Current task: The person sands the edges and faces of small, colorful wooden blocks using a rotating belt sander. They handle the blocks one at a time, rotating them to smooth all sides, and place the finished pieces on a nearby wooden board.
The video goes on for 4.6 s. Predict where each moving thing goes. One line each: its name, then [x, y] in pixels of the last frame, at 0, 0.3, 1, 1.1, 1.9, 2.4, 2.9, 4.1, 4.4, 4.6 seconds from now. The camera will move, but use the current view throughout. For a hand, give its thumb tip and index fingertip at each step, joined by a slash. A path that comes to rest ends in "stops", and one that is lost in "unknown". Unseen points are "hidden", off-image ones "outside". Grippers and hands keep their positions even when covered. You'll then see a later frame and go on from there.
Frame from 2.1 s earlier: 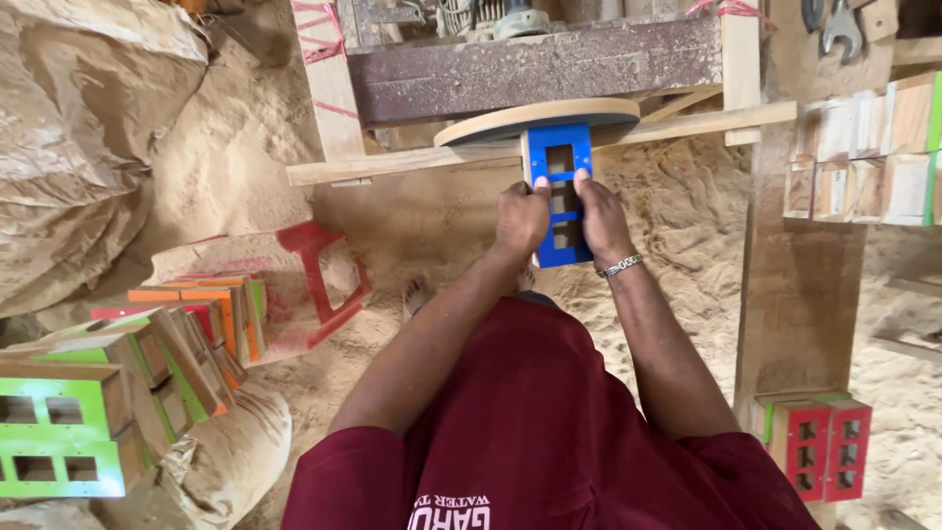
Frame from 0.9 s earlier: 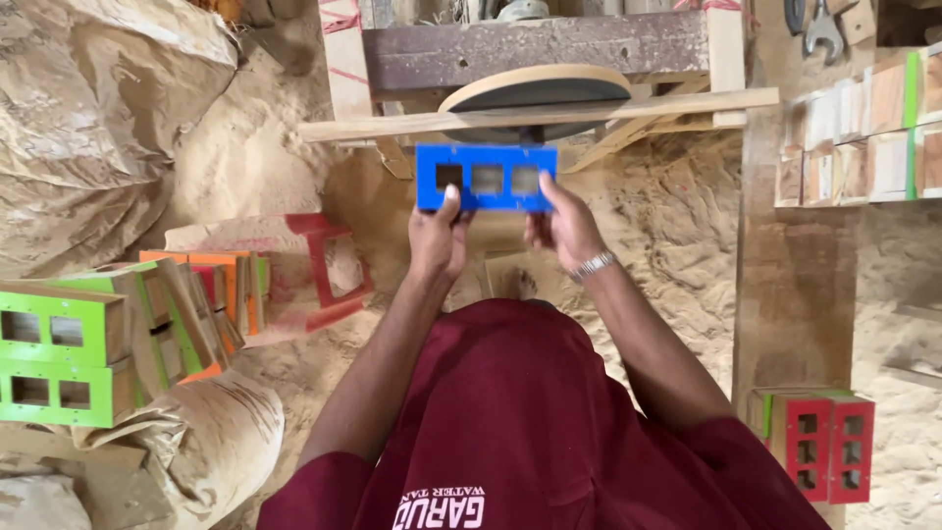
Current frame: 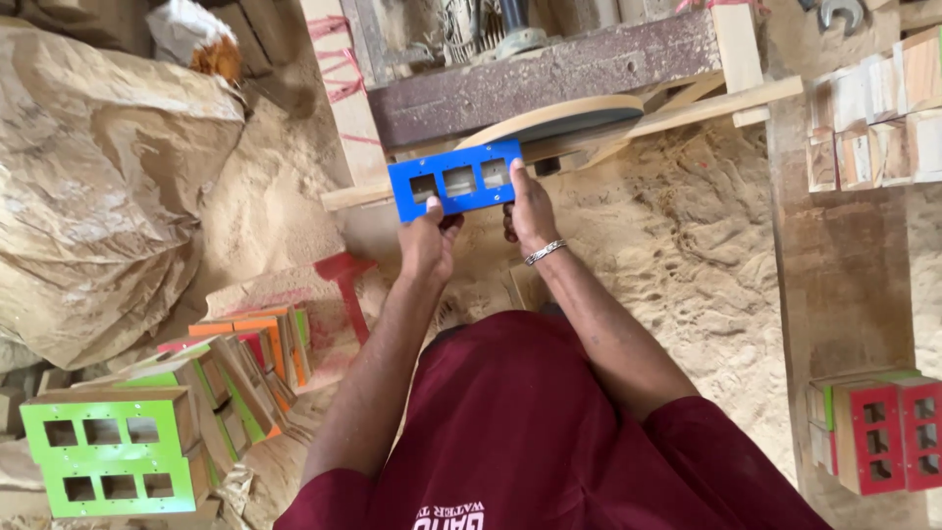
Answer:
blue-faced wooden block with three square holes: [458, 180] [498, 165] [587, 145] [598, 142] [631, 297] [497, 182] [481, 169] [611, 294] [559, 263] [531, 223]
left hand: [434, 199]/[428, 187] [477, 185]/[475, 179] [566, 166]/[550, 183] [577, 166]/[560, 183] [577, 321]/[549, 274] [469, 208]/[472, 196] [458, 195]/[455, 186] [586, 316]/[577, 269] [547, 258]/[549, 248] [508, 210]/[531, 215]
right hand: [520, 159]/[509, 192] [565, 142]/[554, 178] [659, 121]/[643, 159] [670, 121]/[653, 161] [742, 321]/[684, 258] [562, 167]/[554, 197] [541, 146]/[531, 182] [628, 309]/[651, 270] [579, 244]/[558, 244] [550, 201]/[526, 217]

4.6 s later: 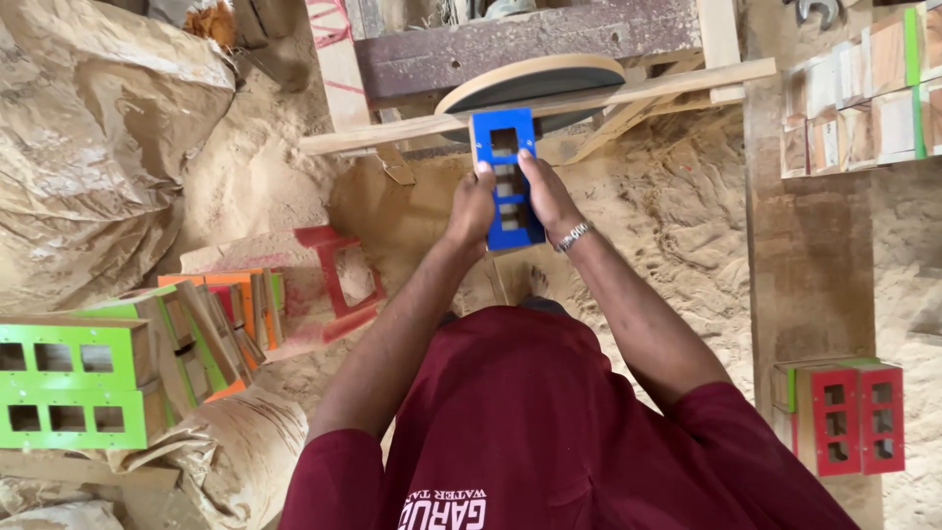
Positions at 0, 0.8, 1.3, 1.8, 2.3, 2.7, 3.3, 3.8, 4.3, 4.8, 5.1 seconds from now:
blue-faced wooden block with three square holes: [506, 178] [513, 136] [553, 131] [610, 128] [534, 199] [514, 174] [475, 96] [521, 75] [577, 53] [679, 51] [774, 226]
left hand: [485, 164]/[508, 174] [499, 141]/[504, 153] [542, 135]/[540, 148] [598, 127]/[590, 146] [503, 205]/[512, 211] [476, 183]/[489, 188] [446, 106]/[461, 121] [498, 107]/[510, 120] [560, 86]/[574, 101] [619, 92]/[636, 89] [665, 224]/[677, 235]
right hand: [523, 152]/[502, 172] [533, 125]/[524, 156] [576, 122]/[567, 148] [630, 108]/[609, 126] [543, 214]/[561, 174] [578, 159]/[548, 159] [526, 96]/[518, 104] [576, 84]/[565, 95] [640, 63]/[622, 74] [745, 96]/[710, 77] [806, 288]/[778, 233]

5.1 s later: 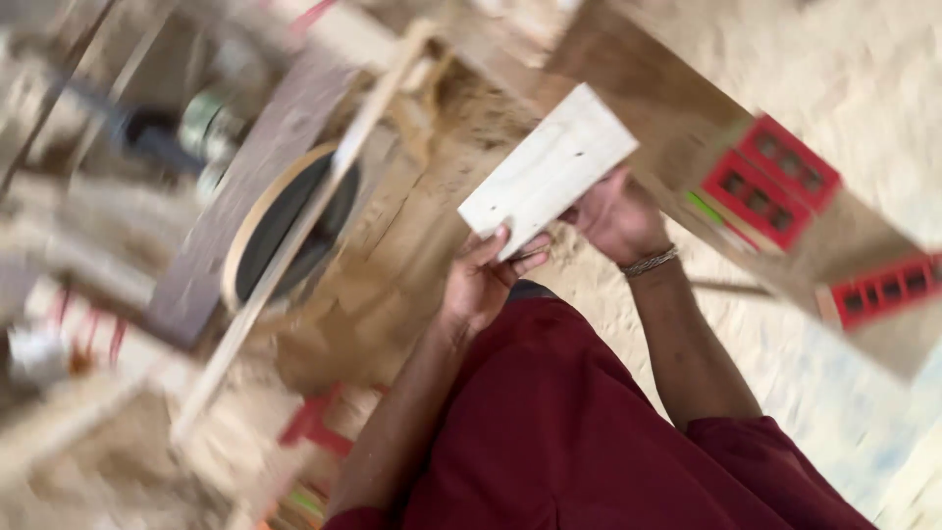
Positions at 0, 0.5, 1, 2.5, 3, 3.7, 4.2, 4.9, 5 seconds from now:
blue-faced wooden block with three square holes: [548, 171] [848, 174] [774, 140] hidden [819, 204] stops
green-faced wooden block with three square holes: hidden hidden hidden [338, 425] [355, 329] [296, 335] [329, 284] [368, 208] [378, 205]
left hand: [493, 225]/[515, 210] [521, 273]/[525, 273] [437, 309]/[445, 310] [405, 456]/[383, 470] [347, 393]/[346, 392] [275, 392]/[283, 381] [321, 326]/[318, 322] [373, 236]/[379, 251] [379, 227]/[382, 238]
right hand: [626, 165]/[570, 138] [804, 190]/[821, 183] [756, 111]/[790, 121] [398, 487]/[362, 456] [376, 319]/[379, 331] [304, 308]/[323, 329] [327, 250]/[347, 277] [383, 160]/[401, 190] [390, 153]/[407, 184]

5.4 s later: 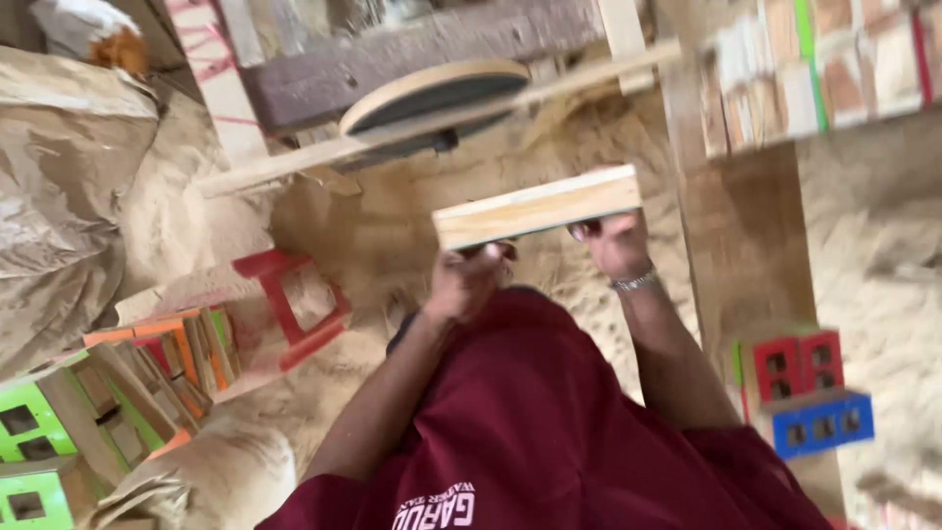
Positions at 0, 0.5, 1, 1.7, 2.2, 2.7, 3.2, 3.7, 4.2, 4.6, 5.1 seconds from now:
green-faced wooden block with three square holes: [537, 209] [458, 183] [376, 136] [486, 107] [547, 98] [574, 239] [590, 256] [529, 258] [464, 226] [430, 176] [435, 173]
left hand: [503, 255]/[497, 228] [430, 222]/[426, 205] [359, 171]/[365, 165] [472, 136]/[471, 132] [528, 121]/[518, 124] [523, 274]/[504, 228] [492, 300]/[479, 275] [494, 309]/[457, 273] [437, 222]/[445, 211] [411, 168]/[424, 173] [417, 164]/[427, 174]
right hand: [638, 235]/[593, 188] [529, 177]/[507, 164] [428, 118]/[424, 152] [546, 82]/[531, 115] [610, 75]/[588, 114] [633, 258]/[619, 196] [653, 286]/[632, 217] [578, 283]/[582, 222] [474, 200]/[454, 205] [441, 141]/[429, 172] [450, 142]/[450, 183]

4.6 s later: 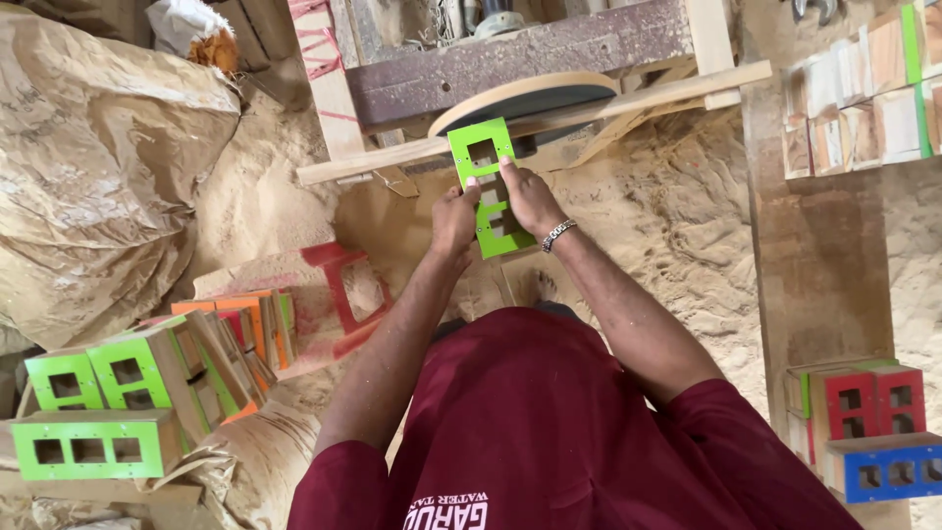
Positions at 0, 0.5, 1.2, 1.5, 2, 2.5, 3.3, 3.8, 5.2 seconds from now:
green-faced wooden block with three square holes: [492, 188] [496, 186] [548, 174] [568, 168] [600, 157] [487, 220] [435, 162] [482, 150] [569, 229]
left hand: [474, 180]/[486, 185] [480, 176]/[488, 186] [535, 162]/[534, 175] [552, 155]/[545, 165] [589, 155]/[579, 162] [456, 231]/[453, 222] [421, 178]/[407, 165] [468, 170]/[454, 164] [526, 267]/[508, 214]
right hand: [507, 156]/[490, 184] [513, 156]/[509, 195] [570, 143]/[554, 173] [587, 139]/[572, 164] [622, 137]/[609, 154] [538, 211]/[535, 208] [491, 138]/[482, 172] [540, 123]/[527, 155] [639, 258]/[621, 202]

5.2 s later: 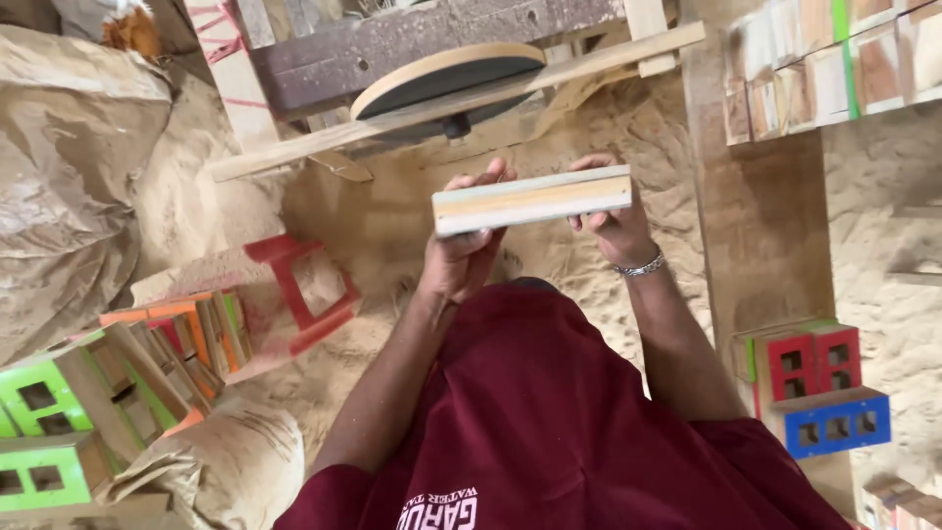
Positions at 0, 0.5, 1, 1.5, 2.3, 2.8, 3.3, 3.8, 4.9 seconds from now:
green-faced wooden block with three square holes: [531, 202] [444, 175] [393, 130] [425, 124] [543, 76] [518, 212] [449, 168] [447, 163] [532, 139]
left hand: [491, 242]/[470, 190] [419, 199]/[425, 184] [376, 151]/[379, 146] [409, 145]/[403, 135] [526, 103]/[518, 96] [499, 224]/[496, 189] [425, 157]/[446, 163] [431, 152]/[442, 163] [515, 127]/[518, 134]
right hand: [600, 226]/[582, 173] [500, 157]/[491, 172] [445, 109]/[446, 145] [479, 100]/[478, 139] [604, 50]/[585, 90] [530, 209]/[545, 177] [461, 134]/[451, 155] [460, 129]/[460, 175] [547, 100]/[536, 130]

